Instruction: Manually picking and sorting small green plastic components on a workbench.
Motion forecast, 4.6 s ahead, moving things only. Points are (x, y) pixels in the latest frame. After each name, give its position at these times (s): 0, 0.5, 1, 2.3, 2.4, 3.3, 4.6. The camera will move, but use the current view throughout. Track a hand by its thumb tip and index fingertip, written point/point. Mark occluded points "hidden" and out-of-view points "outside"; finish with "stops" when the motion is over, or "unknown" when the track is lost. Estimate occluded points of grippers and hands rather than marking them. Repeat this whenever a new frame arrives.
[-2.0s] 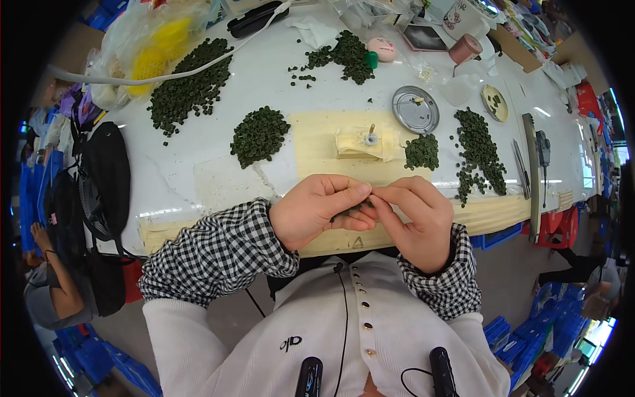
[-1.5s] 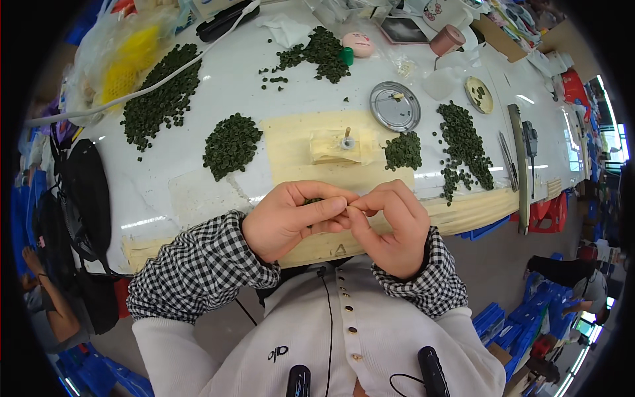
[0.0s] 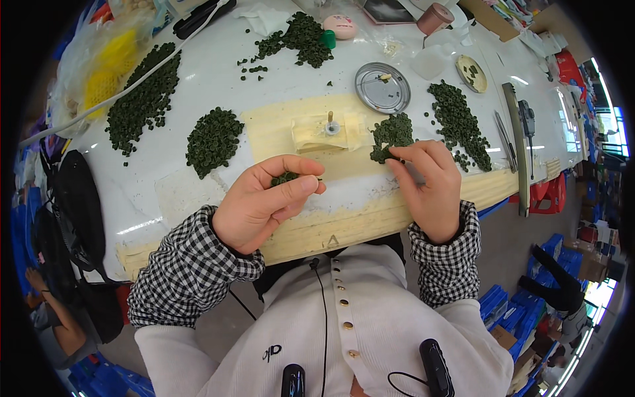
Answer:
handful of small green plastic pieces: (285, 180) (281, 179) (282, 179) (280, 183) (279, 183) (269, 175) (281, 190)
small green plastic cone: hidden (319, 179) (318, 177) (318, 181) (318, 181) (303, 166) (322, 185)
left hand: (304, 180)/(316, 172) (303, 178)/(315, 172) (303, 179)/(315, 171) (314, 194)/(316, 181) (314, 193)/(314, 179) (304, 179)/(303, 165) (315, 190)/(324, 191)
right hand: (398, 163)/(401, 151) (374, 186)/(378, 178) (360, 190)/(367, 181) (341, 187)/(337, 174) (340, 185)/(336, 172) (339, 194)/(317, 165) (338, 192)/(334, 177)

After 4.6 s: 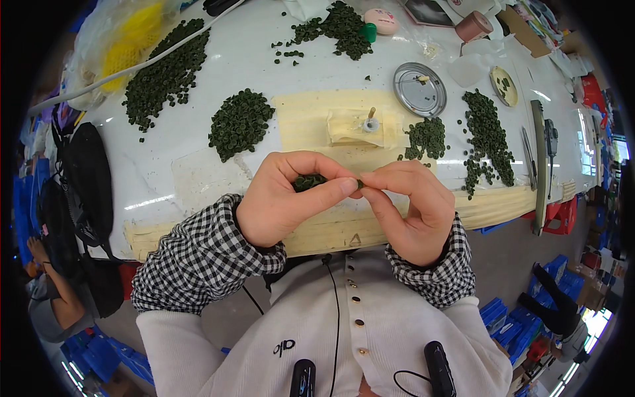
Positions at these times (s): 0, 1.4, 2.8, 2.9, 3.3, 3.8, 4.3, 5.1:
handful of small green plastic pieces: (310, 183) (310, 188) (304, 178) (305, 180) (298, 175) (320, 190) (304, 177) (308, 181)
left hand: (347, 187)/(354, 188) (346, 194)/(350, 191) (343, 180)/(342, 184) (347, 182)/(347, 185) (333, 181)/(328, 180) (330, 157)/(345, 181) (337, 170)/(355, 183) (339, 186)/(351, 179)
right hand: (368, 191)/(368, 176) (367, 195)/(361, 182) (390, 179)/(387, 168) (394, 177)/(394, 167) (404, 187)/(408, 180) (395, 179)/(404, 174) (390, 183)/(397, 180) (375, 186)/(370, 184)

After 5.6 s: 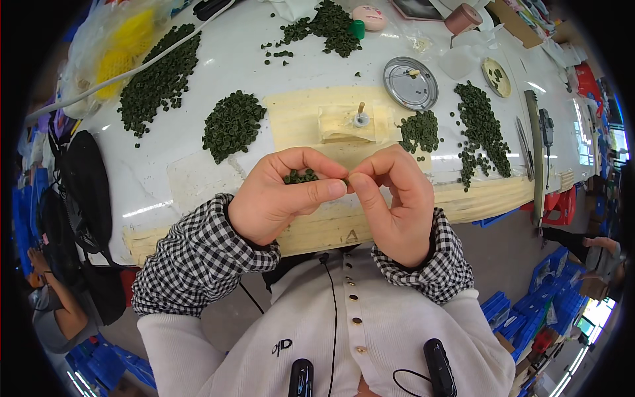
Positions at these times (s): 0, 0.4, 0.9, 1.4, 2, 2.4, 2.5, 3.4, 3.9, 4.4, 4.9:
handful of small green plastic pieces: (301, 177) (297, 174) (304, 180) (300, 182) (301, 185) (301, 186) (301, 186) (300, 189) (297, 183) (299, 159) (299, 189)
small green plastic cone: (346, 183) (342, 174) (349, 192) (351, 189) (351, 190) (350, 190) (351, 188) (347, 189) (341, 184) (360, 206) (360, 206)
left hand: (334, 188)/(339, 176) (327, 169)/(337, 169) (331, 182)/(341, 184) (341, 186)/(343, 192) (341, 190)/(343, 192) (339, 192)/(342, 193) (339, 192)/(341, 192) (334, 200)/(339, 192) (332, 191)/(330, 188) (314, 163)/(332, 153) (316, 149)/(339, 178)
right hand: (351, 180)/(359, 177) (353, 192)/(352, 175) (354, 198)/(355, 184) (357, 194)/(361, 180) (359, 197)/(361, 185) (363, 197)/(360, 185) (362, 197)/(358, 183) (357, 198)/(353, 183) (391, 170)/(391, 161) (396, 174)/(402, 169) (401, 171)/(407, 164)

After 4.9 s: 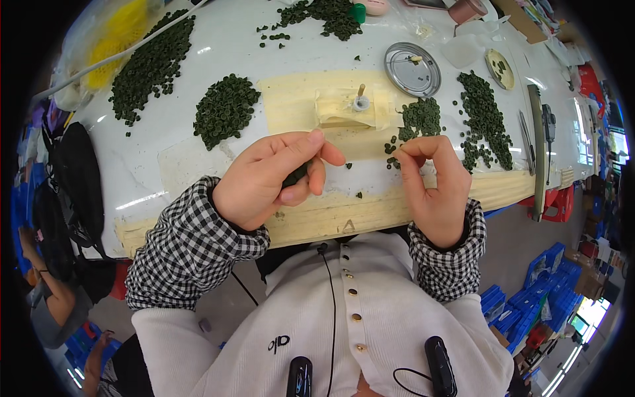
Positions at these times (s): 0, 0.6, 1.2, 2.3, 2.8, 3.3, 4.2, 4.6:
handful of small green plastic pieces: (295, 176) (298, 174) (310, 171) hidden (303, 166) (296, 146) (305, 168) (290, 185)
small green plastic cone: (358, 195) (358, 195) (363, 177) (348, 175) (349, 174) (354, 175) (350, 174) (348, 174)
left hand: (313, 133)/(338, 165) (317, 131)/(329, 164) (338, 170)/(349, 183) unknown
right hand: (402, 159)/(409, 152) (380, 200)/(370, 184) (366, 188)/(366, 170) (355, 182)/(363, 167) (354, 184)/(360, 166) (366, 182)/(366, 169) (368, 177)/(364, 160) (387, 175)/(385, 157)

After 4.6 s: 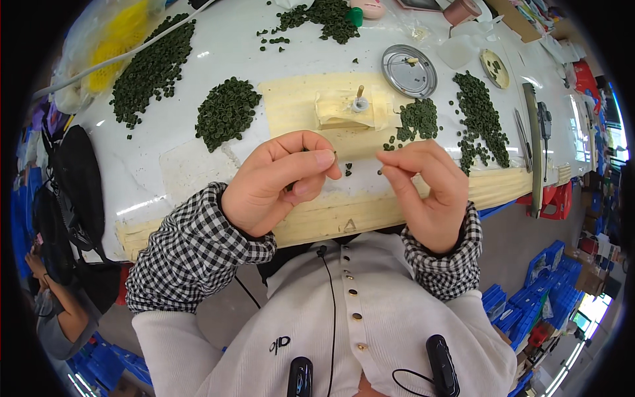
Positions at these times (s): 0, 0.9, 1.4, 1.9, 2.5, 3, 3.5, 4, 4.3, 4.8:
handful of small green plastic pieces: (292, 185) (299, 154) (300, 158) (301, 162) (302, 166) (301, 167) (292, 156) stops
small green plastic cone: hidden (334, 158) (336, 162) (341, 166) (346, 170) (347, 170) (338, 153) (347, 164) (347, 166) (341, 162)
right hand: (386, 174)/(384, 157) (411, 166)/(419, 160) (407, 163)/(411, 158) (409, 163)/(409, 152) (377, 179)/(370, 166) (364, 176)/(357, 163) (362, 172)/(361, 160) (364, 173)/(362, 162) (360, 174)/(359, 160) (357, 176)/(356, 161)

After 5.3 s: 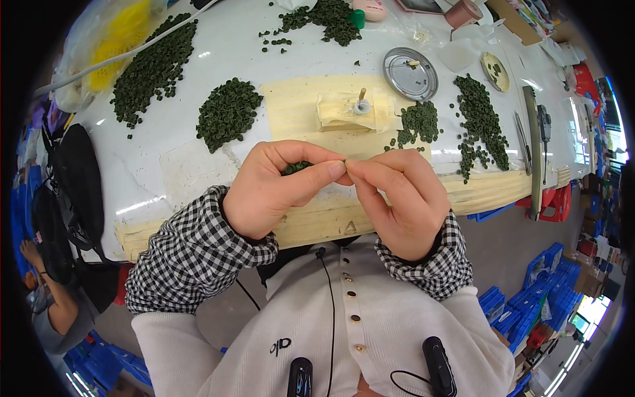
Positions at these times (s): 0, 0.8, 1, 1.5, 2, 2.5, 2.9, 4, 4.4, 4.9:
handful of small green plastic pieces: (297, 168) (301, 170) (300, 172) (301, 172) (300, 171) (299, 172) (297, 166) (298, 168) (302, 188) (297, 161)
left hand: (335, 168)/(344, 169) (336, 177)/(342, 177) (340, 181)/(346, 176) (341, 180)/(346, 177) (337, 178)/(346, 172) (334, 177)/(341, 171) (328, 167)/(340, 168) (332, 164)/(338, 180) (324, 155)/(346, 163) (324, 155)/(332, 166)
right hand: (361, 176)/(361, 162) (363, 175)/(356, 165) (363, 177)/(357, 166) (362, 174)/(356, 163) (359, 174)/(353, 164) (356, 175)/(352, 166) (361, 170)/(352, 157) (360, 175)/(357, 164) (374, 170)/(367, 157) (399, 188)/(402, 181)

